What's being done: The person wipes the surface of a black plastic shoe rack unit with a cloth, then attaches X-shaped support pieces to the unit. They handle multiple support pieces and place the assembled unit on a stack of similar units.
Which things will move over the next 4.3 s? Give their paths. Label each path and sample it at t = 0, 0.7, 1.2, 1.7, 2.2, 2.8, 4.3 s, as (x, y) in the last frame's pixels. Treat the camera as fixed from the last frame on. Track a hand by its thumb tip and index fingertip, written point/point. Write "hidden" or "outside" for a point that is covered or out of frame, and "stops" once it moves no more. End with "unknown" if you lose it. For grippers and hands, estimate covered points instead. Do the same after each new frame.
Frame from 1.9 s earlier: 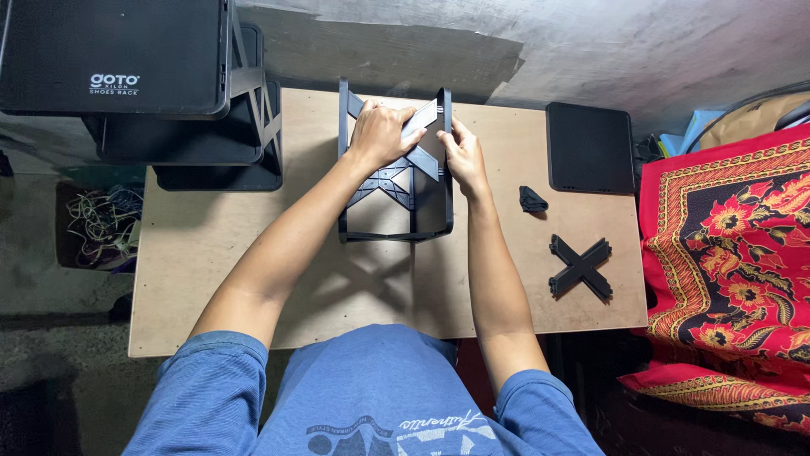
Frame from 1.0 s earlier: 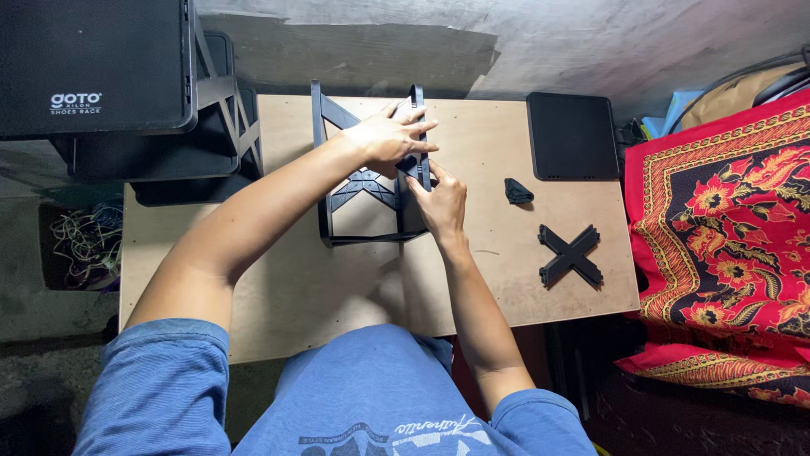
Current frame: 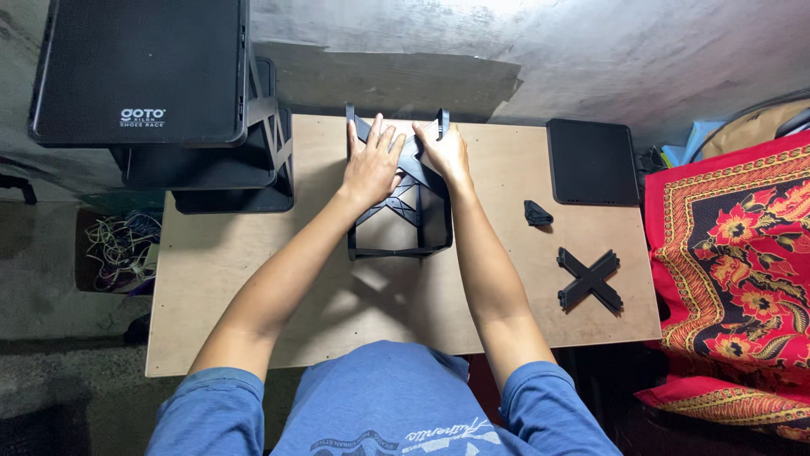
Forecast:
small black shoe rack unit: (399, 190) (396, 175) (426, 160) (400, 143) (357, 143) (331, 142) (331, 142)
black X-shaped support piece: (590, 280) (590, 280) (590, 280) (590, 280) (590, 280) (590, 280) (590, 230)
left hand: (399, 180)/(401, 134) (398, 161)/(399, 121) (387, 148)/(382, 106) (352, 153)/(333, 124) (312, 147)/(286, 122) (445, 202)/(438, 167) (514, 240)/(512, 235)
right hand: (417, 127)/(438, 130) (456, 138)/(449, 131) (487, 157)/(481, 164) (462, 137)/(459, 138) (417, 137)/(416, 123) (480, 194)/(488, 173) (540, 215)/(549, 201)

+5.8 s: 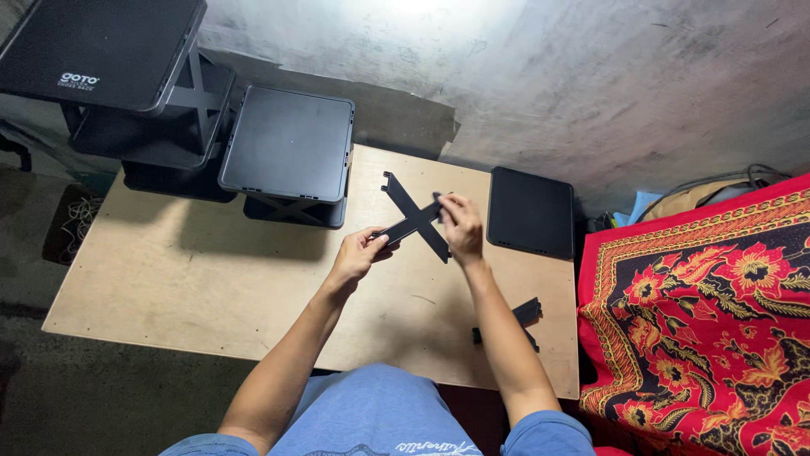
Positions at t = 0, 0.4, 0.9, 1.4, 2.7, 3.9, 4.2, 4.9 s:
black X-shaped support piece: (416, 219) (414, 214) (412, 212) (407, 202) stops
small black cloth: (439, 201) (432, 190) (436, 193) (403, 195) (428, 188) (454, 177) (380, 210) (440, 175)
left hand: (385, 236)/(392, 231) (382, 230)/(391, 228) (380, 228)/(388, 224) (380, 220)/(388, 216) stops
right hand: (443, 210)/(441, 197) (438, 202)/(430, 193) (437, 204)/(436, 193) (412, 213)/(404, 198) (434, 201)/(426, 189) (461, 180)/(455, 166) (396, 222)/(387, 213) (446, 184)/(441, 171)

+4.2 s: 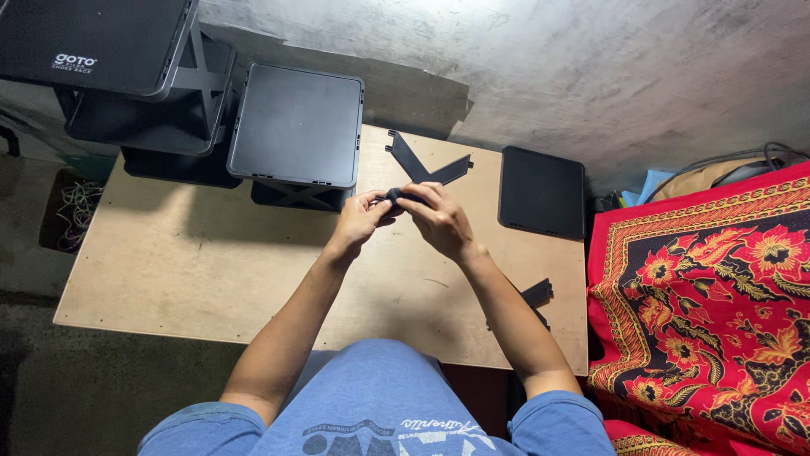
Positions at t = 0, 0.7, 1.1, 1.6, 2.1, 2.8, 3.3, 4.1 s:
small black cloth: (395, 195) (456, 157) (418, 178) (453, 158) (447, 162) (418, 175) (436, 163) (476, 158)
right hand: (412, 207)/(403, 198) (462, 167)/(457, 153) (427, 189)/(421, 181) (462, 168)/(458, 153) (455, 174)/(449, 165) (428, 187)/(424, 178) (445, 177)/(437, 166) (477, 162)/(478, 147)

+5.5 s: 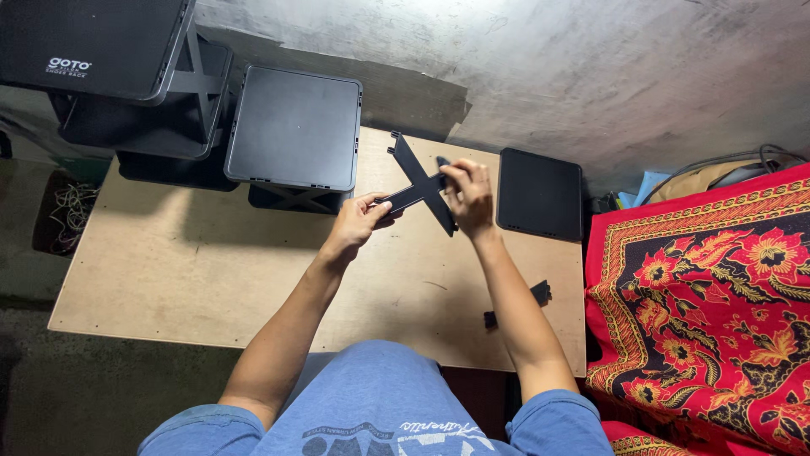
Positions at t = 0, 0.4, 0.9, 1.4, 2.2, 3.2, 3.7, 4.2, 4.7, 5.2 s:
small black cloth: (443, 166) (456, 165) (446, 165) (423, 174) (454, 165) (450, 174) (450, 203) (451, 196) (413, 199) (485, 161)
left hand: (389, 204)/(396, 199) (389, 202)/(396, 198) (389, 204)/(396, 198) (388, 202)/(395, 197) (388, 201)/(395, 199) (389, 197)/(396, 198) (396, 163)/(401, 171) (404, 203)/(415, 192) (404, 212)/(412, 199) (396, 212)/(406, 200)
right hand: (449, 180)/(445, 168) (460, 173)/(458, 155) (453, 178)/(448, 167) (420, 190)/(426, 173) (450, 168)/(455, 153) (449, 175)/(448, 164) (430, 209)/(429, 203) (443, 192)/(438, 194) (421, 204)/(420, 192) (487, 159)/(488, 146)

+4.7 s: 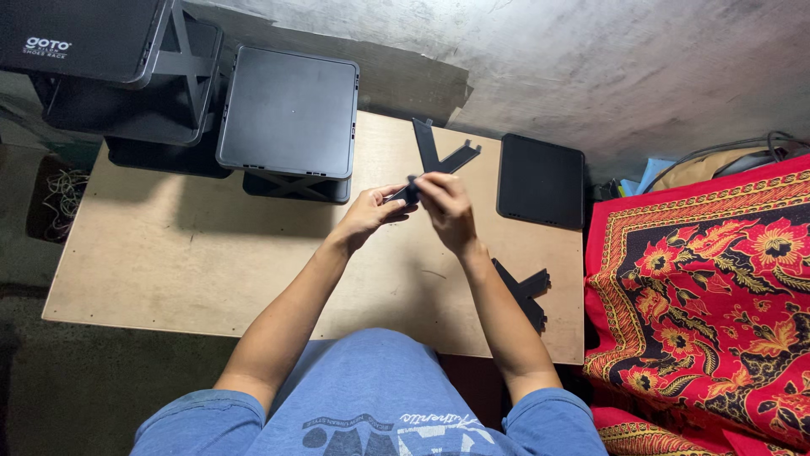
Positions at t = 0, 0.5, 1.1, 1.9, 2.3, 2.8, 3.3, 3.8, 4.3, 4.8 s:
small black cloth: (413, 189) (488, 149) (447, 162) (421, 174) (484, 145) (412, 178) (474, 148) (421, 170) (475, 153) (433, 159)
right hand: (421, 193)/(420, 181) (490, 146)/(490, 133) (455, 171)/(447, 160) (426, 182)/(423, 168) (484, 142)/(487, 129) (419, 191)/(412, 179) (472, 151)/(475, 137) (426, 180)/(422, 171) (475, 151)/(476, 137) (441, 171)/(436, 160)

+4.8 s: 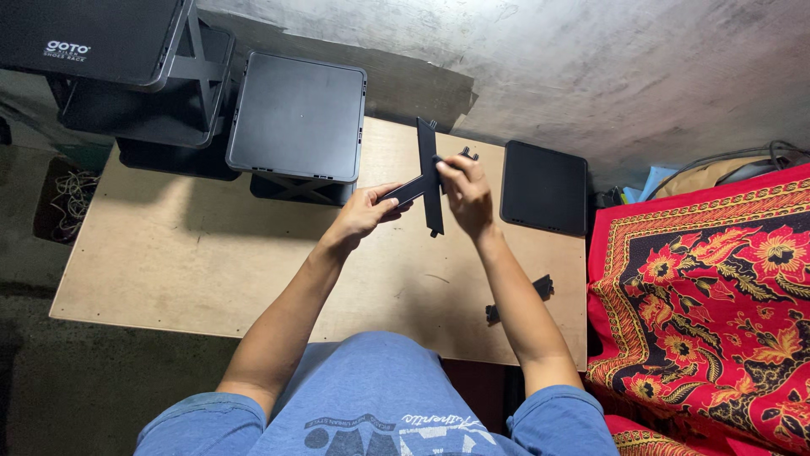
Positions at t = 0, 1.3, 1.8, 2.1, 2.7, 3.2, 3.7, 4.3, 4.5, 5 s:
black X-shaped support piece: (429, 180) (426, 181) (422, 176) (437, 200) (439, 166) (457, 169) (433, 173) (432, 177) (419, 154) (431, 165)
small black cloth: (438, 163) (484, 158) (418, 196) (435, 147) (456, 158) (478, 143) (482, 172) (437, 151) (426, 190) (447, 147)
left hand: (398, 199)/(409, 186) (391, 198)/(404, 188) (389, 192)/(401, 184) (400, 213)/(412, 203) (411, 198)/(420, 177) (434, 232)/(441, 178) (411, 200)/(408, 177) (408, 198)/(409, 174) (397, 179)/(392, 153) (406, 192)/(406, 166)
right hand: (446, 175)/(441, 165) (483, 157)/(488, 142) (426, 198)/(421, 191) (440, 152)/(438, 144) (462, 151)/(467, 134) (475, 158)/(481, 140) (512, 155)/(486, 148) (432, 159)/(430, 141) (419, 191)/(417, 177) (441, 152)/(439, 130)

